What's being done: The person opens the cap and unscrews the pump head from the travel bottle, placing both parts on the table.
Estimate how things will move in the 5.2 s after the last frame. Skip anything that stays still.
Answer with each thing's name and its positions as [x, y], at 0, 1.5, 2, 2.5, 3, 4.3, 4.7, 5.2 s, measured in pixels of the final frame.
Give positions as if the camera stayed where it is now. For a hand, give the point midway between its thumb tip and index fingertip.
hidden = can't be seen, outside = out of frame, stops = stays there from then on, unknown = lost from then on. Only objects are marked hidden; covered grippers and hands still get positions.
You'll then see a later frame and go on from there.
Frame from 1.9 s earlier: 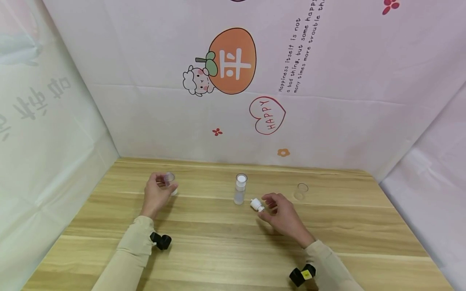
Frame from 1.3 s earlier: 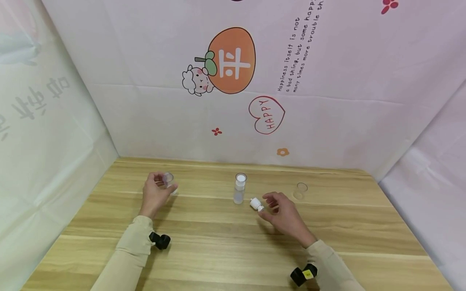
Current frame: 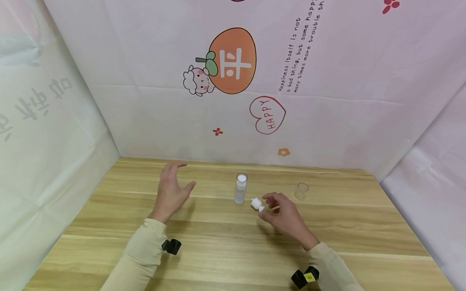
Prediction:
clear travel bottle: [240, 196] [240, 196] [240, 196] [240, 194] [241, 193] [231, 199] [233, 202] [233, 206]
white pump head: [242, 183] [242, 183] [242, 183] [242, 182] [241, 183] [246, 195] [249, 201] [249, 206]
clear plastic cap: [242, 179] [242, 179] [242, 179] [242, 179] [241, 180] [249, 194] [251, 201] [252, 206]
left hand: [195, 173] [235, 190] [243, 191] [245, 190] [246, 190] [243, 200] [243, 204] [242, 208]
right hand: [266, 206] [261, 212] [262, 216] [261, 217] [260, 218] [257, 207] [255, 204] [253, 208]

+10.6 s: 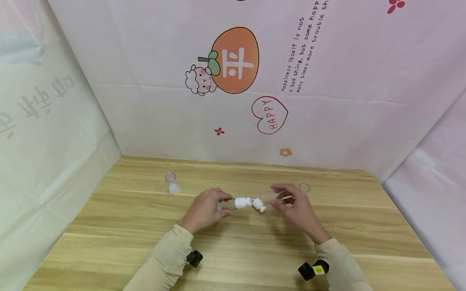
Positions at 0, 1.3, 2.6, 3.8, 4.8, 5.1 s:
white pump head: [242, 202] [243, 204] [244, 204] [247, 206] [253, 204] [254, 204]
left hand: [237, 207] [238, 208] [239, 208] [241, 209] [245, 207] [246, 207]
right hand: [275, 195] [280, 197] [280, 196] [270, 201] [251, 205] [252, 205]

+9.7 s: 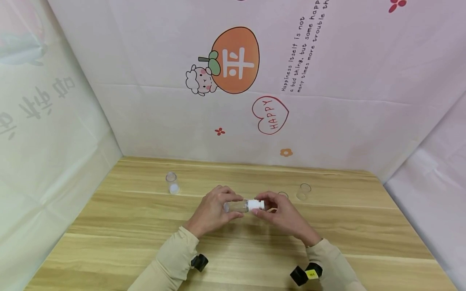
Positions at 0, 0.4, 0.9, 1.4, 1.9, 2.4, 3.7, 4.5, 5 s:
clear travel bottle: [236, 206] [236, 206] [235, 207] [235, 208] [235, 208] [224, 202] [211, 193] [207, 193] [207, 192]
white pump head: [256, 205] [255, 205] [255, 206] [254, 208] [259, 207] [258, 205] [237, 208] [235, 206] [234, 205]
left hand: [247, 208] [247, 208] [247, 209] [246, 210] [245, 210] [235, 204] [220, 194] [216, 193] [215, 193]
right hand: [257, 207] [258, 210] [256, 208] [255, 207] [259, 206] [258, 205] [238, 209] [237, 206] [236, 205]

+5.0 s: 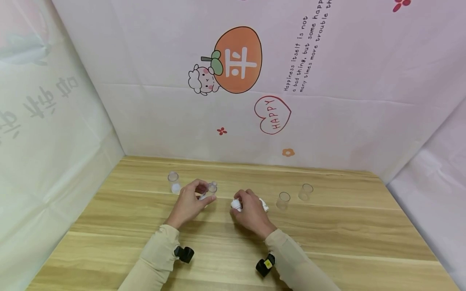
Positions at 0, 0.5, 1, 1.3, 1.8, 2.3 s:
right hand: [238, 205] [238, 204] [247, 204] [254, 206] [263, 207] [267, 208]

